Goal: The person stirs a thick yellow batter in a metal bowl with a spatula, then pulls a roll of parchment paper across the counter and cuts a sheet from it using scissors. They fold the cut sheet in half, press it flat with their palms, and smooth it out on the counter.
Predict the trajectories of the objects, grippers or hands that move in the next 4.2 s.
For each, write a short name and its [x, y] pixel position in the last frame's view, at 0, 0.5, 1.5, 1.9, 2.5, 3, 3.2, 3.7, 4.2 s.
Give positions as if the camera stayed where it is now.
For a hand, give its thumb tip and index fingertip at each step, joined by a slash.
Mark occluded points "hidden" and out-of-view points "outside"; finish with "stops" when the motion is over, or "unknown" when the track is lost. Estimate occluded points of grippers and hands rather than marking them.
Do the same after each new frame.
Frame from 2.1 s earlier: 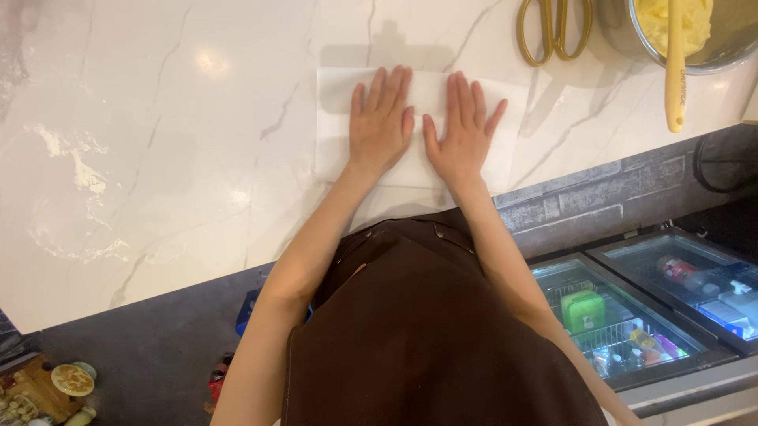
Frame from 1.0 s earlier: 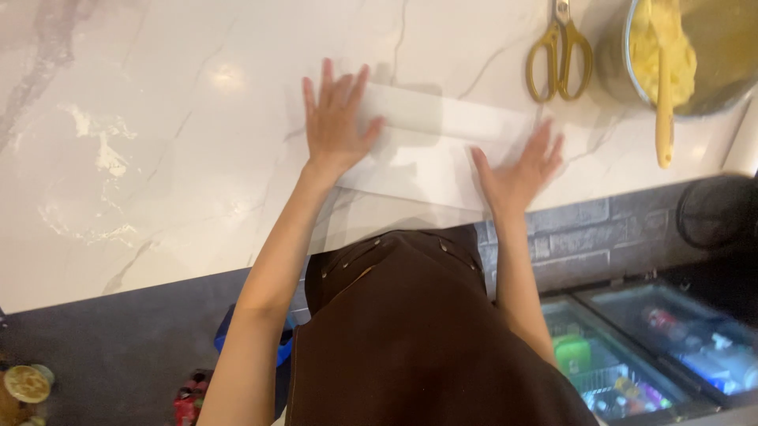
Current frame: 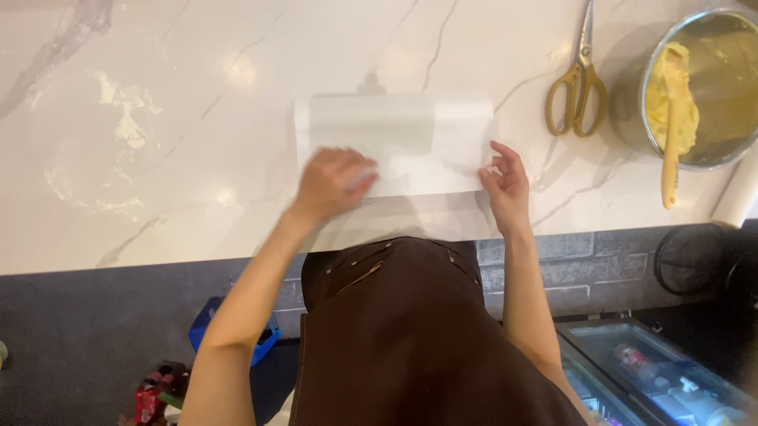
white parchment paper sheet: [397, 147] [389, 135] [386, 120] [386, 118] [390, 111] [396, 110] [391, 108] [389, 109] [393, 120]
left hand: [373, 177]/[371, 161] [368, 161]/[363, 133] [386, 96]/[363, 93] [372, 98]/[366, 84] [370, 65]/[364, 57] [361, 60]/[365, 51] [374, 64]/[376, 40] [445, 78]/[464, 56] [403, 62]/[400, 48]
right hand: [480, 173]/[493, 143] [473, 150]/[485, 120] [472, 144]/[479, 125] [466, 143]/[481, 125] [402, 177]/[409, 141] [395, 180]/[394, 149] [394, 182]/[390, 152] [394, 186]/[389, 155] [400, 180]/[401, 148]

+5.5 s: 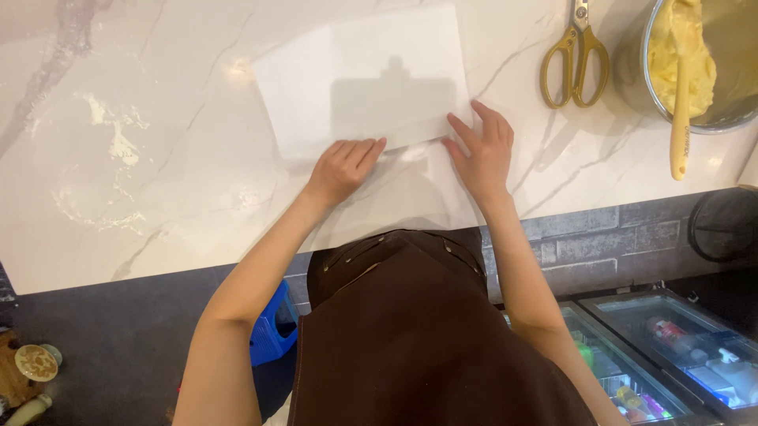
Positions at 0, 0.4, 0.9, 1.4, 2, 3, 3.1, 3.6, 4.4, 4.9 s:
white parchment paper sheet: [365, 85] [368, 80] [405, 93] [407, 125] [403, 132] [412, 140] [415, 141] [401, 146] [410, 135] [407, 160]
left hand: [369, 157]/[381, 141] [371, 145]/[382, 129] [349, 115]/[345, 112] [312, 174]/[320, 169] [329, 180]/[309, 153] [321, 179]/[318, 137] [326, 170]/[332, 147] [274, 86]/[310, 115] [366, 80]/[371, 49] [370, 93]/[371, 91]
right hand: [445, 144]/[452, 116] [414, 135]/[402, 124] [464, 107]/[461, 101] [507, 142]/[502, 140] [505, 154]/[510, 133] [502, 112]/[496, 120] [501, 118]/[494, 117] [479, 138]/[474, 129] [487, 154]/[487, 119] [446, 181]/[435, 178]

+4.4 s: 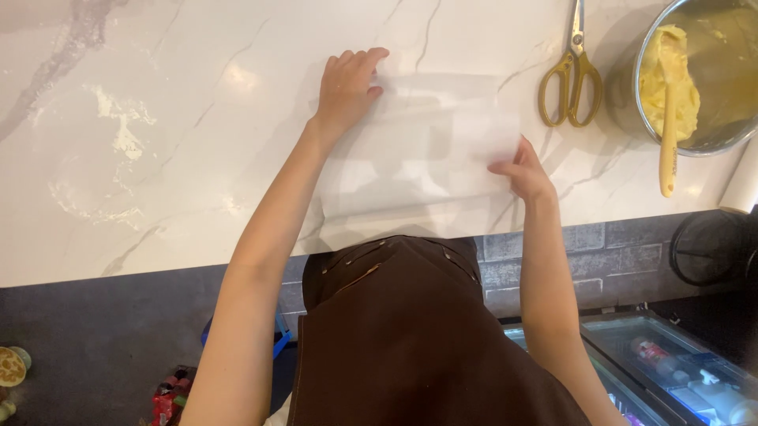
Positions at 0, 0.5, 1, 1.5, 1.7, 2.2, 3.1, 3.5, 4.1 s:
white parchment paper sheet: [417, 144] [414, 169] [411, 162] [411, 162] [412, 162] [409, 161] stops
left hand: [378, 89]/[385, 59] [381, 101]/[383, 100] [382, 115]/[391, 108] [388, 117]/[391, 109] [389, 117]/[392, 109] [395, 116]/[407, 97] [387, 113]/[407, 97] stops
right hand: [491, 167]/[493, 133] [452, 192]/[441, 188] [432, 149]/[438, 104] [435, 141]/[439, 98] [432, 138]/[430, 97] [429, 136]/[430, 95] [431, 138]/[424, 121] [432, 132]/[433, 97] [430, 132]/[431, 96]

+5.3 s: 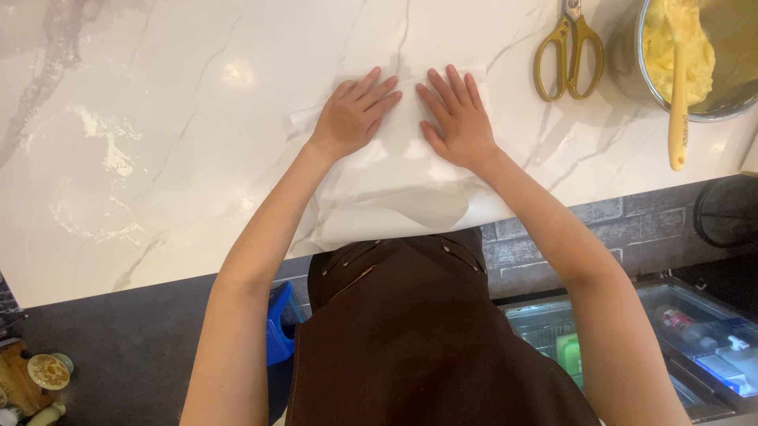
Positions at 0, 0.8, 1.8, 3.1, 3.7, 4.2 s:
left hand: [378, 111]/[398, 95] [378, 111]/[397, 95] [347, 120]/[363, 102] [308, 119]/[320, 110] [407, 127]/[390, 82] [397, 126]/[381, 86]

